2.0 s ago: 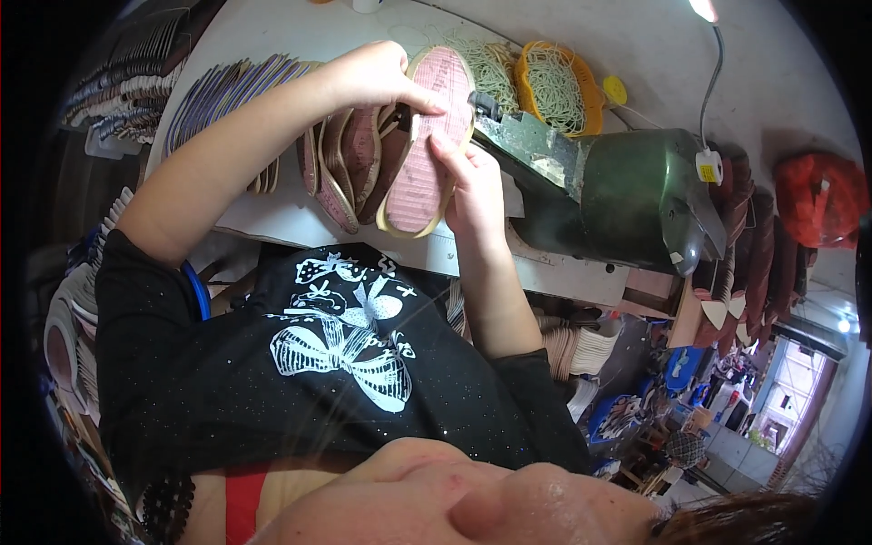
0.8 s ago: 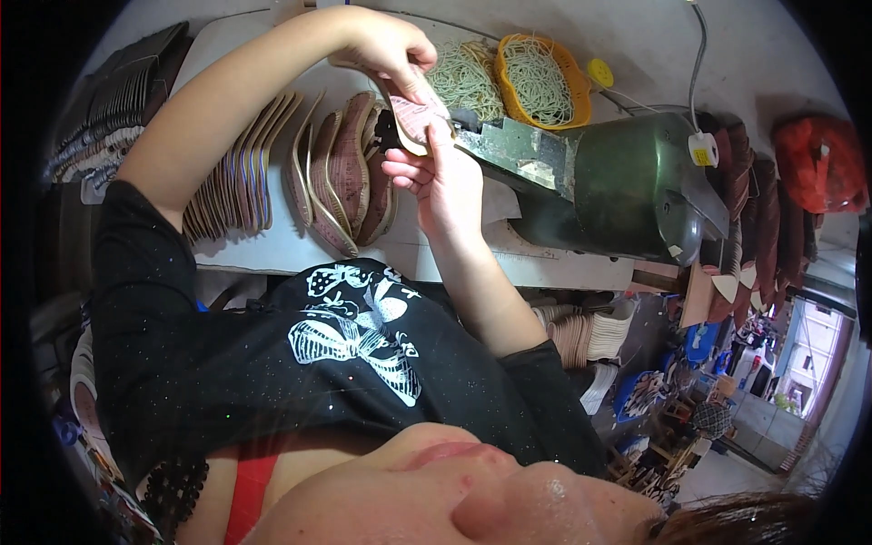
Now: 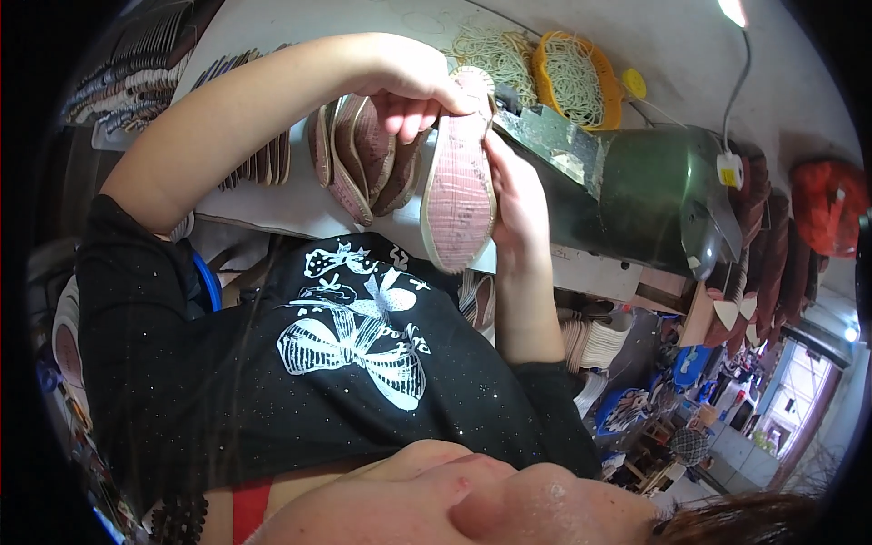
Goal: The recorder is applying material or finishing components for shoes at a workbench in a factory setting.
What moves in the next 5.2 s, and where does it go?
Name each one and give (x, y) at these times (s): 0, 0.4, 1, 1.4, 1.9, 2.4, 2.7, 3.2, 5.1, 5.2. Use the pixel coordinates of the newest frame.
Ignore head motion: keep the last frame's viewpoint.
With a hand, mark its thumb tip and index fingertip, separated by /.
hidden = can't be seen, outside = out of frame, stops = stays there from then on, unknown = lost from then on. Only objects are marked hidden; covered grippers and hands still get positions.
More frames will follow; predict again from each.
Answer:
pink insole with beige edging: (461, 170) (468, 140) (398, 109) (412, 99) (417, 101) (435, 106) (414, 116) (421, 145) (392, 66) (391, 66)
left hand: (470, 107)/(422, 125) (475, 81)/(418, 87) (404, 85)/(414, 64) (412, 111)/(409, 76) (417, 119)/(413, 91) (427, 128)/(423, 90) (416, 119)/(413, 87) (436, 78)/(425, 77) (367, 2)/(374, 7) outside
right hand: (490, 141)/(467, 146) (488, 162)/(467, 156) (397, 152)/(421, 139) (436, 154)/(439, 141) (430, 161)/(447, 164) (433, 164)/(450, 174) (434, 171)/(451, 174) (420, 213)/(405, 196) (443, 135)/(368, 132) (427, 150)/(397, 131)

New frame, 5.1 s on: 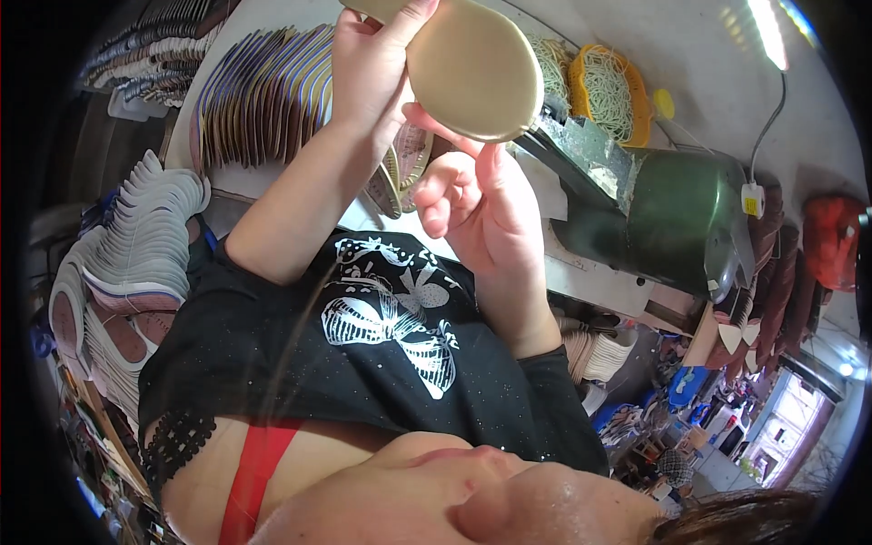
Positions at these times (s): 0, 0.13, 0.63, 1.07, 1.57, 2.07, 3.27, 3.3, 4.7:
pink insole with beige edging: (456, 57) (457, 56) (431, 65) (443, 83) (436, 76) (398, 44) (458, 76) (459, 78) (448, 156)
left hand: outside outside (444, 4)/(475, 28) (465, 47)/(488, 62) (460, 31)/(476, 44) (409, 34)/outside (499, 69)/(484, 70) (498, 69)/(485, 70) (453, 151)/(452, 123)
right hand: (508, 135)/(424, 121) (491, 148)/(455, 124) (435, 156)/(452, 137) (423, 172)/(435, 157) (432, 160)/(444, 135) (471, 137)/(476, 120) (511, 107)/(474, 112) (514, 108)/(477, 113) (507, 154)/(524, 138)

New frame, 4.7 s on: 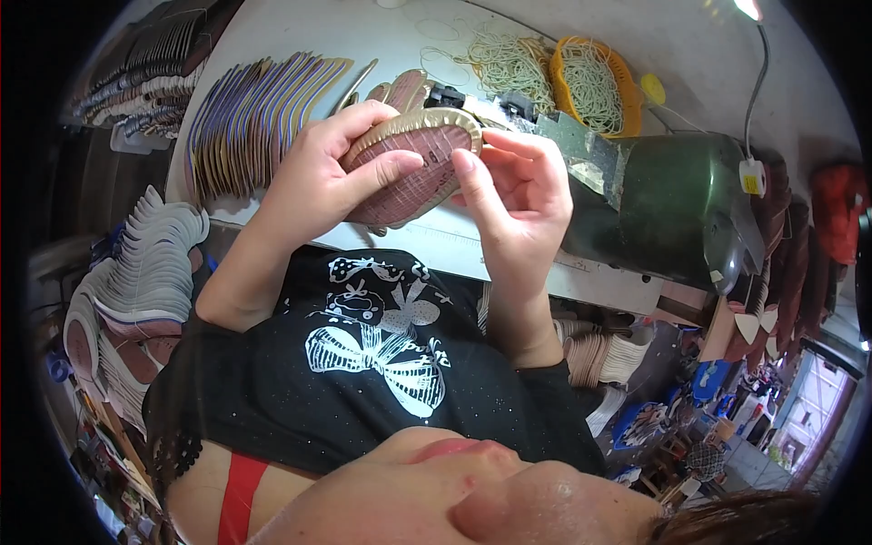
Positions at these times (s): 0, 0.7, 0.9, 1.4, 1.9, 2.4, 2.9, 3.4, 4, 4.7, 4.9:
pink insole with beige edging: (406, 170) (407, 186) (405, 185) (391, 184) (428, 103) (423, 99) (429, 95) (398, 125) (403, 148) (399, 166) (367, 132)
left hand: (411, 165)/(411, 137) (413, 183)/(426, 129) (408, 179)/(421, 129) (415, 165)/(422, 134) (463, 101)/(440, 76) (466, 96)/(460, 86) (478, 94)/(485, 93) (469, 104)/(476, 98) (418, 133)/(402, 128) (322, 102)/(290, 64) (309, 140)/(294, 124)
right hand: (463, 160)/(480, 141) (468, 160)/(481, 163) (470, 162)/(482, 154) (461, 193)/(456, 197) (436, 120)/(397, 128) (438, 117)/(400, 126) (442, 114)/(403, 123) (461, 135)/(420, 157) (412, 186)/(414, 191) (467, 203)/(482, 188) (403, 194)/(406, 188)

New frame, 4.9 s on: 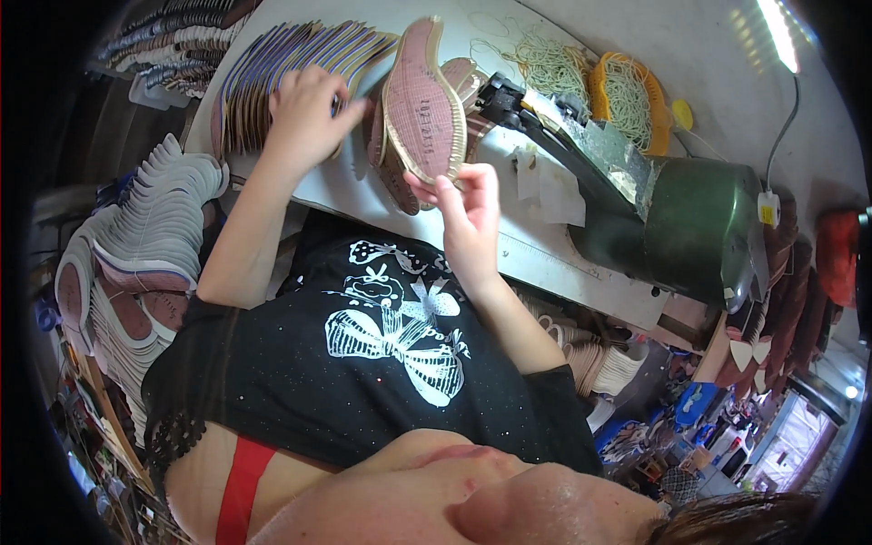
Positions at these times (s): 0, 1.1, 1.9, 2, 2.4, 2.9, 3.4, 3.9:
pink insole with beige edging: (422, 106) (392, 118) stops
pink insole with beige edging: hidden (477, 144) (512, 128) (522, 144) (518, 118) (513, 119) (512, 112) (508, 87)
left hand: (349, 108)/(337, 90) (479, 104)/(494, 93) (533, 86)/(547, 92) (540, 107)/(555, 109) (527, 106)/(527, 98) (536, 74)/(519, 74) (539, 62)/(508, 59) (524, 85)/(518, 64)
right hand: (445, 175)/(448, 169) (523, 159)/(464, 116) (540, 138)/(518, 137) (539, 148)/(513, 137) (524, 145)/(511, 147) (519, 167)/(505, 152) (500, 157)/(476, 153) (535, 114)/(505, 104)

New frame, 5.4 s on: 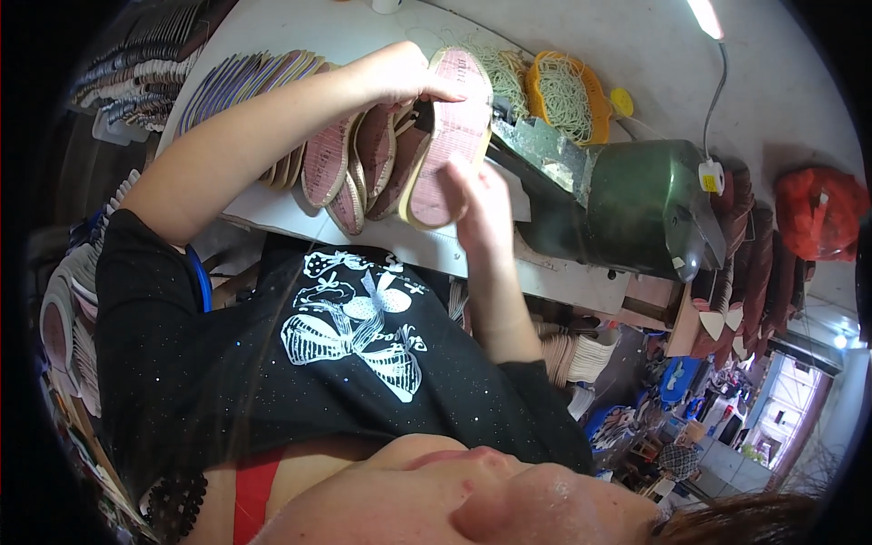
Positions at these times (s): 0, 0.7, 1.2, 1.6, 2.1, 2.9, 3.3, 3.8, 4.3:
pink insole with beige edging: (451, 136) (468, 96) (454, 97) (440, 89) (381, 135) (440, 127) (338, 123) (343, 130) (337, 143)
left hand: (461, 100)/(415, 96) (471, 69)/(474, 47) (470, 93)/(447, 77) (459, 86)/(440, 78) (449, 102)/(418, 105) (463, 68)/(422, 81) (351, 57)/(377, 76) (338, 77)/(359, 83) (308, 162)/(298, 141)
right hand: (450, 168)/(437, 162) (458, 123)/(440, 119) (474, 117)/(453, 115) (478, 106)/(451, 105) (483, 108)/(460, 113) (436, 130)/(423, 123) (305, 205)/(329, 200) (348, 177)/(360, 155) (334, 191)/(352, 133)

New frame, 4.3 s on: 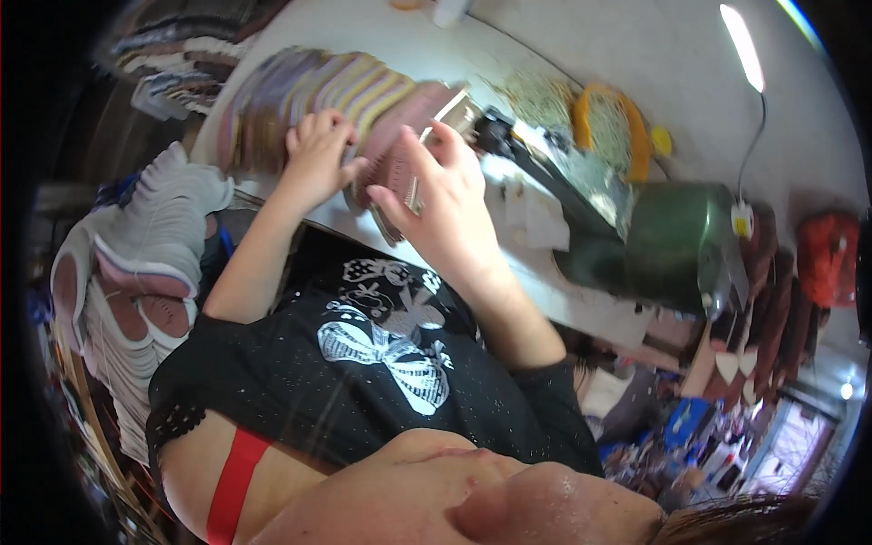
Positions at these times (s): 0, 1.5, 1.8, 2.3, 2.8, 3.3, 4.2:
pink insole with beige edging: (402, 147) (405, 166) stops
pink insole with yellow edging: hidden hidden hidden (345, 85) (434, 125) (434, 124) (457, 171)
left hand: (358, 165)/(350, 142) (348, 156)/(347, 138) (353, 149)/(349, 142) (328, 92)/(327, 90) (463, 242)/(472, 214) (487, 268)/(505, 201) (459, 122)/(475, 118)
right hand: (388, 195)/(414, 140) (490, 344)/(513, 210) (495, 202)/(517, 123) (453, 147)/(435, 132) (458, 117)/(433, 123) (461, 102)/(447, 115) (497, 176)/(461, 156)

